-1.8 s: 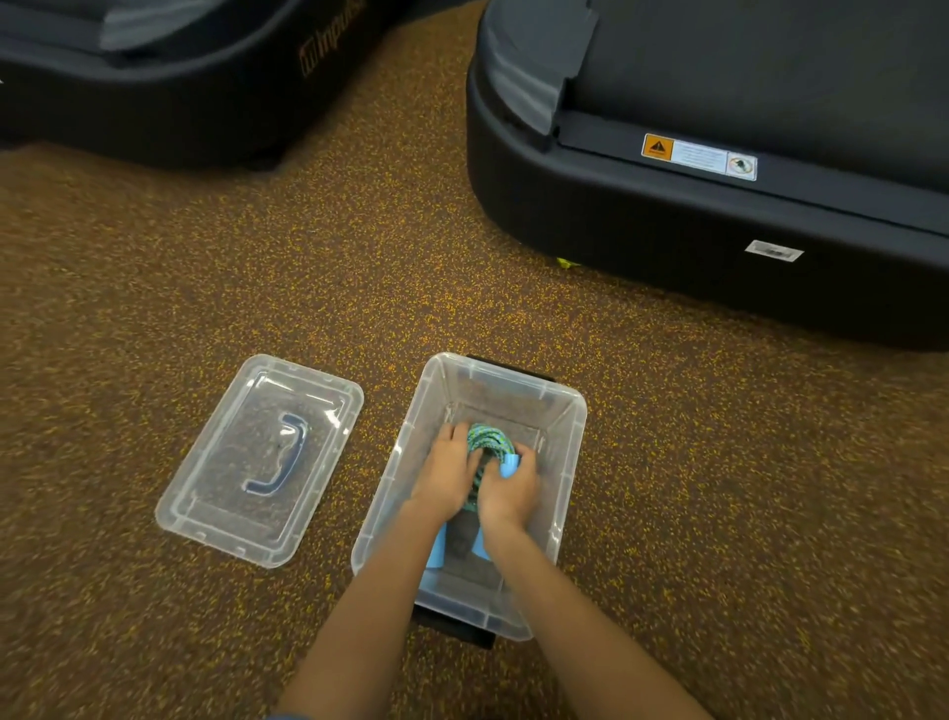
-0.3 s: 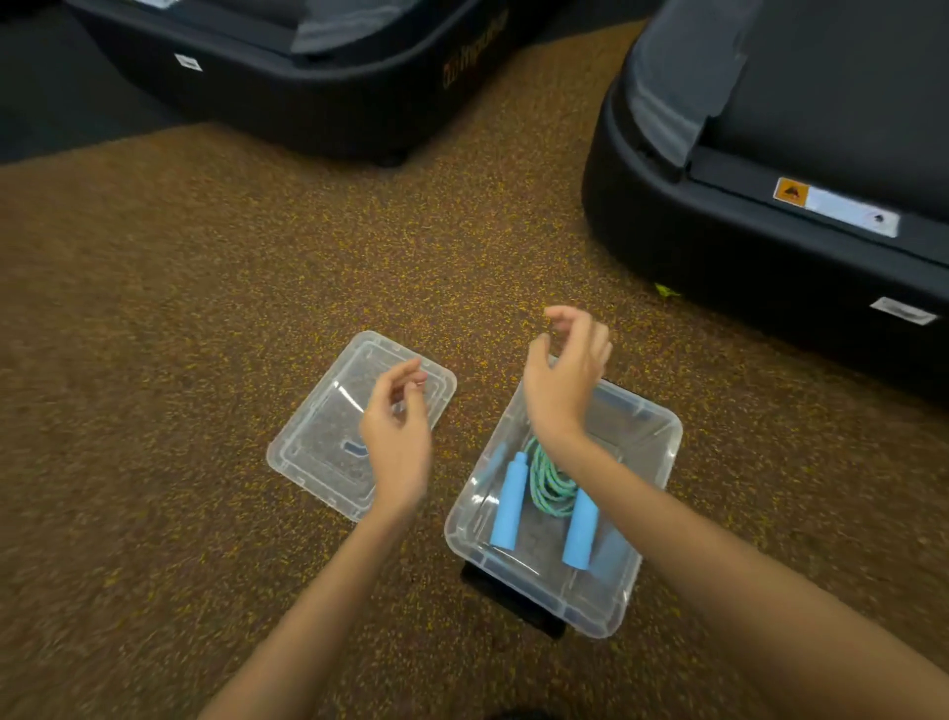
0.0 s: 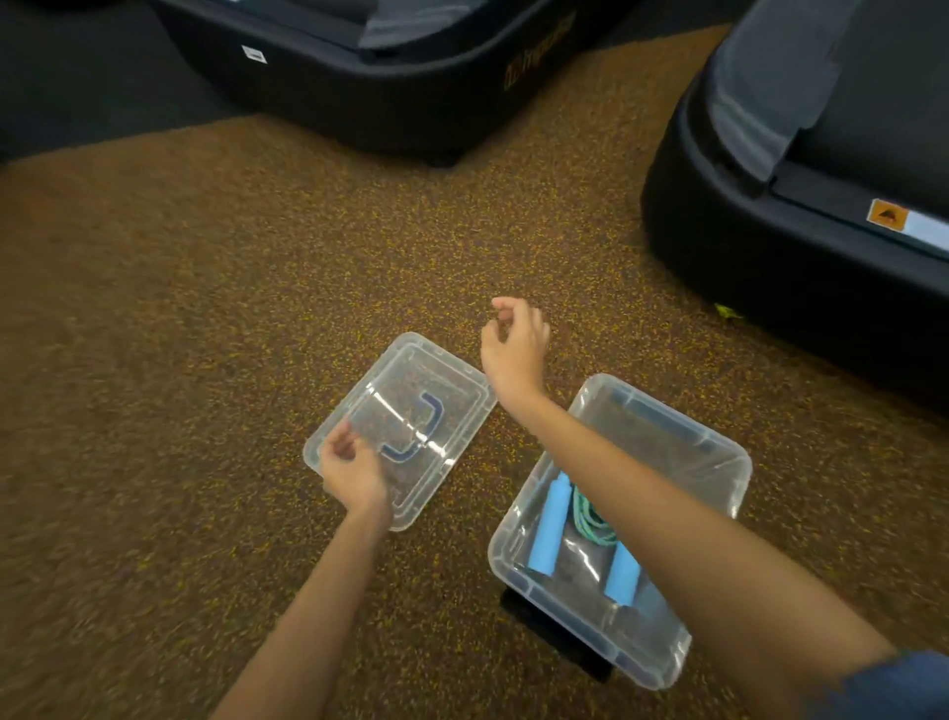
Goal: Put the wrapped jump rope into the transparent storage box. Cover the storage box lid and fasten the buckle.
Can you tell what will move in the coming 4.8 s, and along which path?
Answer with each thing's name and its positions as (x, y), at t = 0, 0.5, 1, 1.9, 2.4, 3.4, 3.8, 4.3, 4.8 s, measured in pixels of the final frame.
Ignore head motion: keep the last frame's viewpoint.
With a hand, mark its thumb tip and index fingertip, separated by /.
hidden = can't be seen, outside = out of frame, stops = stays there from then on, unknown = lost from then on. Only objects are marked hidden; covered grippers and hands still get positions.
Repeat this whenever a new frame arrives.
clear plastic lid with black handle: (403, 428) (397, 430) (395, 416) (524, 415) (610, 466) (621, 520) (615, 518) stops
left hand: (353, 439)/(346, 427) (344, 463)/(307, 482) (309, 452)/(318, 460) (432, 500)/(405, 448) (539, 541)/(483, 517) (575, 609)/(522, 591) (568, 608)/(521, 600) (568, 612)/(500, 589) (661, 391)/(651, 366)
right hand: (492, 324)/(490, 305) (423, 371)/(446, 338) (433, 354)/(451, 332) (609, 312)/(598, 305) (719, 364)/(700, 348) (698, 427)/(683, 400) (694, 427)/(680, 405) (694, 426)/(681, 410) (687, 410)/(690, 400)

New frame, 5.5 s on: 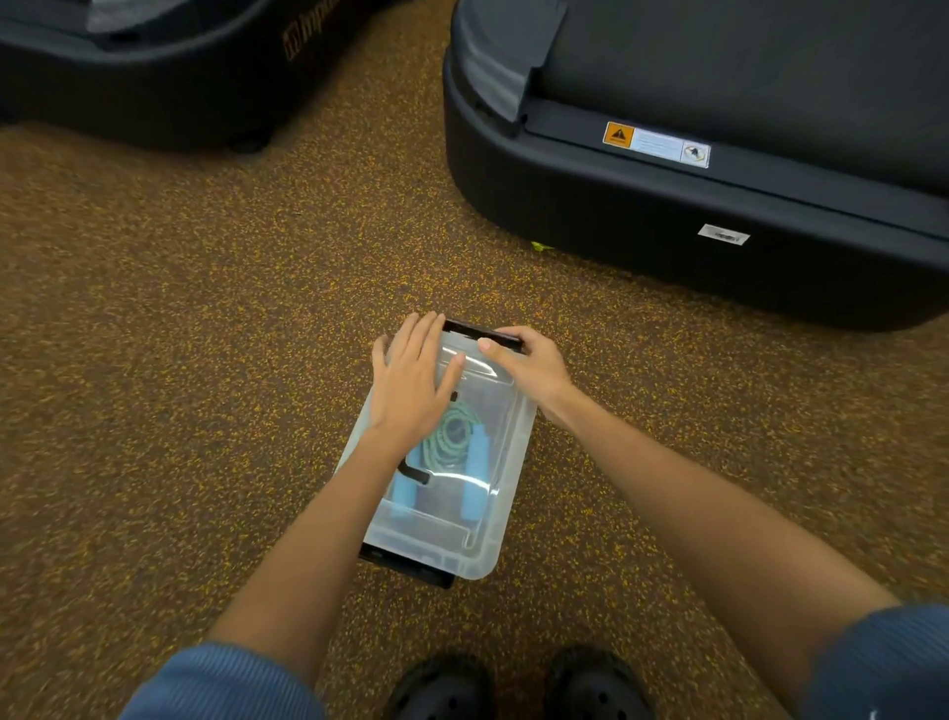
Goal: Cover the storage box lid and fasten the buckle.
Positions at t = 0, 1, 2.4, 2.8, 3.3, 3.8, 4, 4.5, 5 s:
left hand: (458, 355)/(435, 319) (469, 360)/(447, 322) (379, 486)/(352, 441) (361, 523)/(331, 560) (369, 536)/(374, 559) (360, 541)/(378, 545) (376, 541)/(393, 540) (378, 542)/(398, 540) (378, 533)/(398, 535)
right hand: (478, 342)/(490, 336) (482, 350)/(487, 328) (412, 430)/(418, 372) (387, 508)/(387, 442) (396, 551)/(388, 463) (421, 497)/(388, 464) stops

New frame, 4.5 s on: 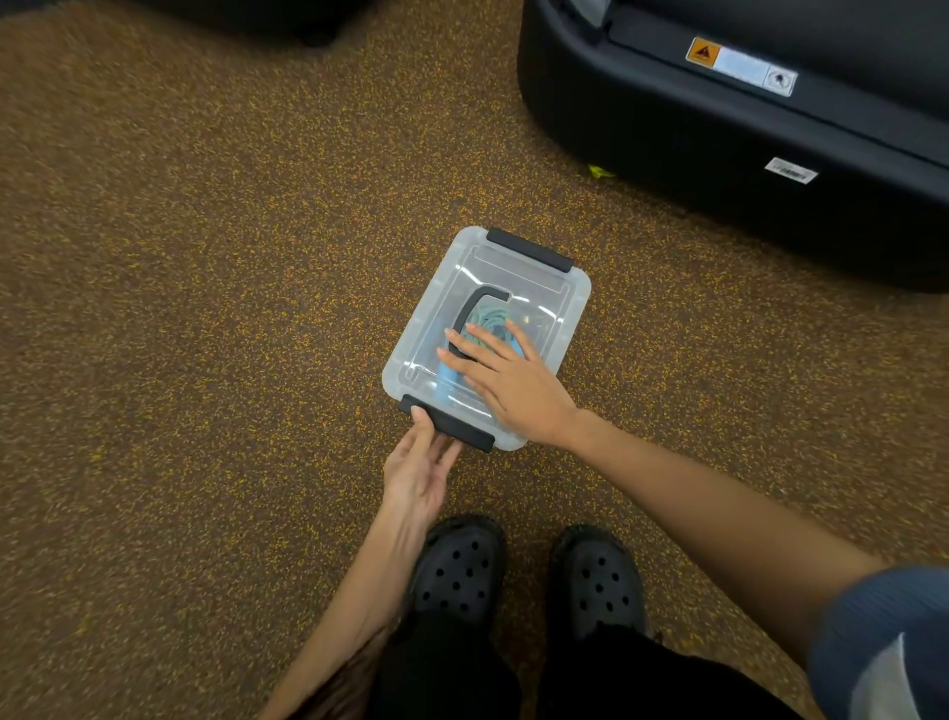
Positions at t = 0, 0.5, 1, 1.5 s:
left hand: (428, 409)/(443, 413) (429, 401)/(444, 408) (424, 402)/(427, 411) (422, 396)/(393, 394)

